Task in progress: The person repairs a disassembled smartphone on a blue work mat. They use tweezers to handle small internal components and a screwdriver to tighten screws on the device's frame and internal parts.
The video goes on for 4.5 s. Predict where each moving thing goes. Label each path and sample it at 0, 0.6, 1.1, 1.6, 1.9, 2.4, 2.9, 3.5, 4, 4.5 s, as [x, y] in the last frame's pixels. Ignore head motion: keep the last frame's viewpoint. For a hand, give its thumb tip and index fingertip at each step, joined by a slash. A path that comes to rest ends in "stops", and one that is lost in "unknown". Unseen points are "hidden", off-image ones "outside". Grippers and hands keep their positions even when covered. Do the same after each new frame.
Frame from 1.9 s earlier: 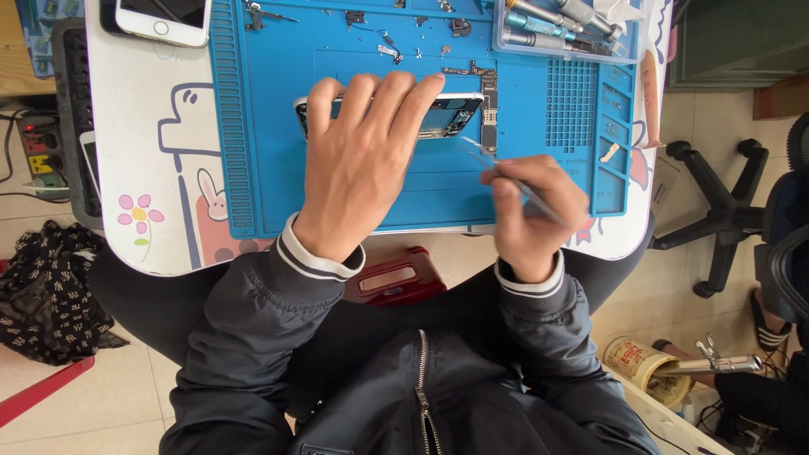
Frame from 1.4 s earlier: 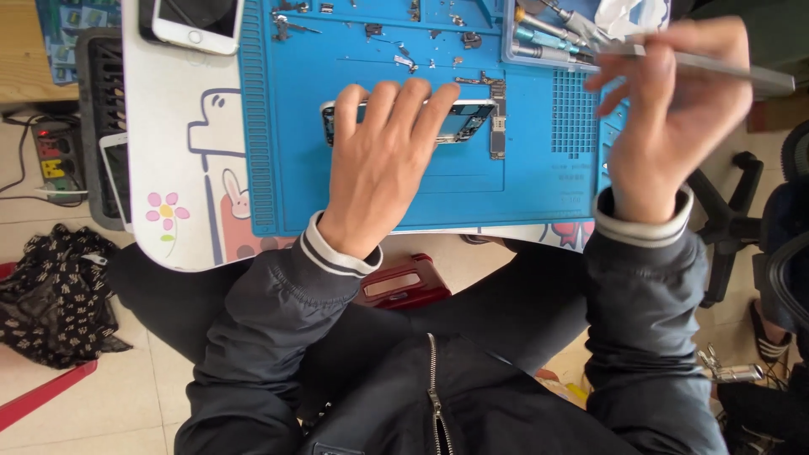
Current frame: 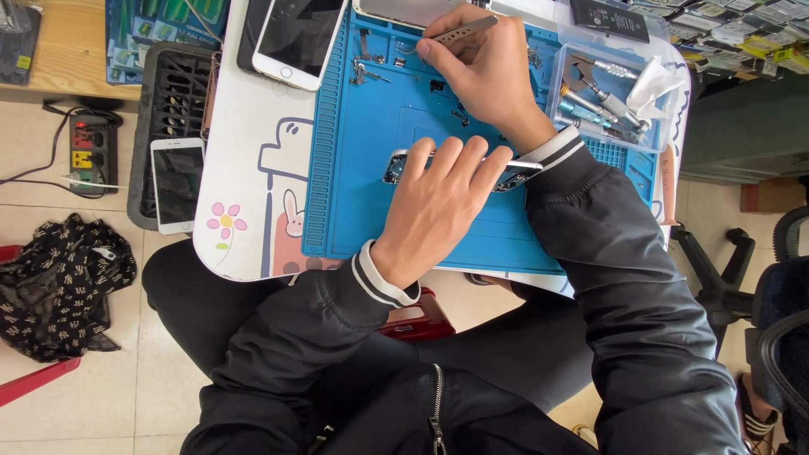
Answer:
curved metal tweezers: [453, 34] [458, 38] [458, 40] [462, 47] [537, 77] [616, 237] [552, 219] [546, 219] [557, 222] [598, 232]
left hand: [482, 163]/[497, 148] [487, 163]/[500, 146] [487, 162]/[503, 145] [491, 163]/[501, 147] [490, 162]/[501, 145] [465, 164]/[504, 134] [462, 165]/[500, 136] [460, 154]/[499, 134] stops
right hand: [421, 39]/[426, 39] [425, 40]/[429, 39] [427, 42]/[428, 41] [431, 48]/[434, 46] [494, 69]/[496, 67] [557, 205]/[560, 207] [497, 204]/[501, 202] [495, 203]/[500, 202] [501, 205]/[505, 203] [566, 236]/[567, 214]

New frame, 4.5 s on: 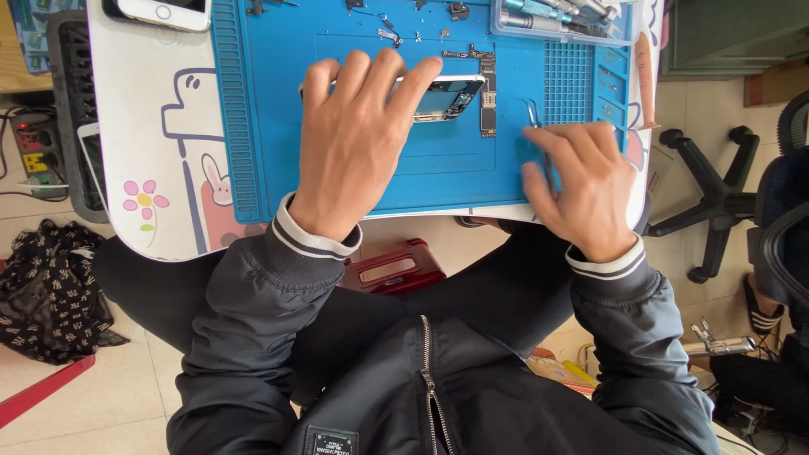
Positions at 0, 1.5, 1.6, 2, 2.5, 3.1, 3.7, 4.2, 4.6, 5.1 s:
gray precision screwdriver: [594, 6] hidden outside [468, 80] [459, 80] stops
left hand: [390, 78]/[429, 62] [392, 84]/[431, 57] [390, 86]/[430, 57] [395, 73]/[427, 57] [393, 74]/[427, 53] [406, 65]/[426, 51] [401, 70]/[426, 52] [400, 68]/[427, 51] [400, 71]/[427, 53] [398, 77]/[415, 69]

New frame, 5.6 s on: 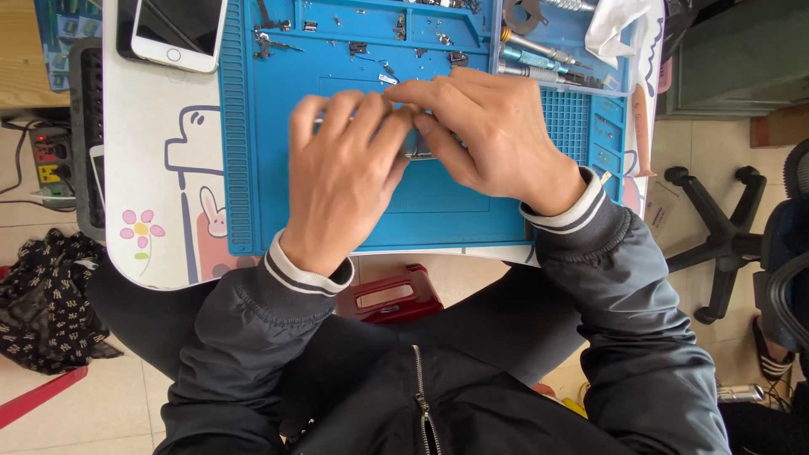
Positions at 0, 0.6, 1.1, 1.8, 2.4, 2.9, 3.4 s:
gray precision screwdriver: hidden hidden hidden [577, 85] [583, 40] stops
left hand: [393, 135]/[402, 118] [364, 140]/[357, 120] [366, 137]/[362, 123] [369, 130]/[421, 110] [400, 146]/[413, 162] [397, 146]/[414, 153] [385, 146]/[436, 155]
right hand: [420, 108]/[396, 98] [435, 97]/[398, 83] [412, 109]/[391, 92] [624, 67]/[602, 38] [606, 51]/[599, 35] [640, 104]/[642, 57] [533, 212]/[552, 183]

